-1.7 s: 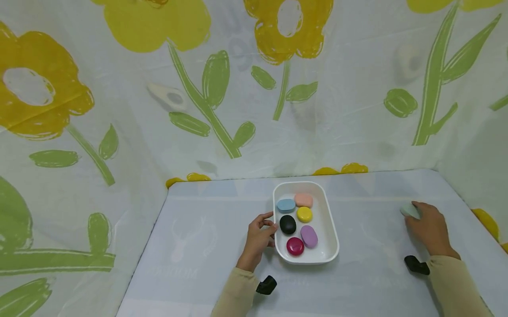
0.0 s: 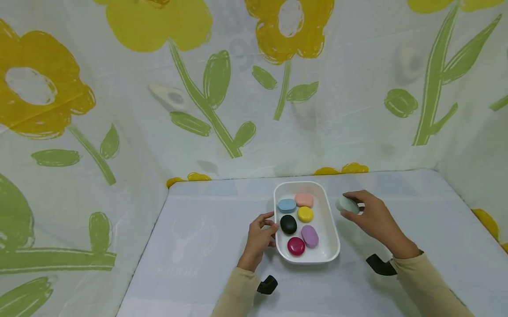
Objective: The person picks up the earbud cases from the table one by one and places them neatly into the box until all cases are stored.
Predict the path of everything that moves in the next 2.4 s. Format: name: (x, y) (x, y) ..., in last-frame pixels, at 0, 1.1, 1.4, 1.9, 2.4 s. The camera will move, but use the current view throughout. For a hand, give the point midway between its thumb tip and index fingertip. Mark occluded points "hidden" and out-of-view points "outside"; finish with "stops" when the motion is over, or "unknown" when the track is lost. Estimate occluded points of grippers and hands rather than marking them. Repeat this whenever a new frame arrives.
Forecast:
pale green earbud case: (348, 205) (320, 230) (318, 239) (317, 252) (317, 252)
right hand: (342, 205) (313, 235) (311, 246) (312, 249) (321, 240)

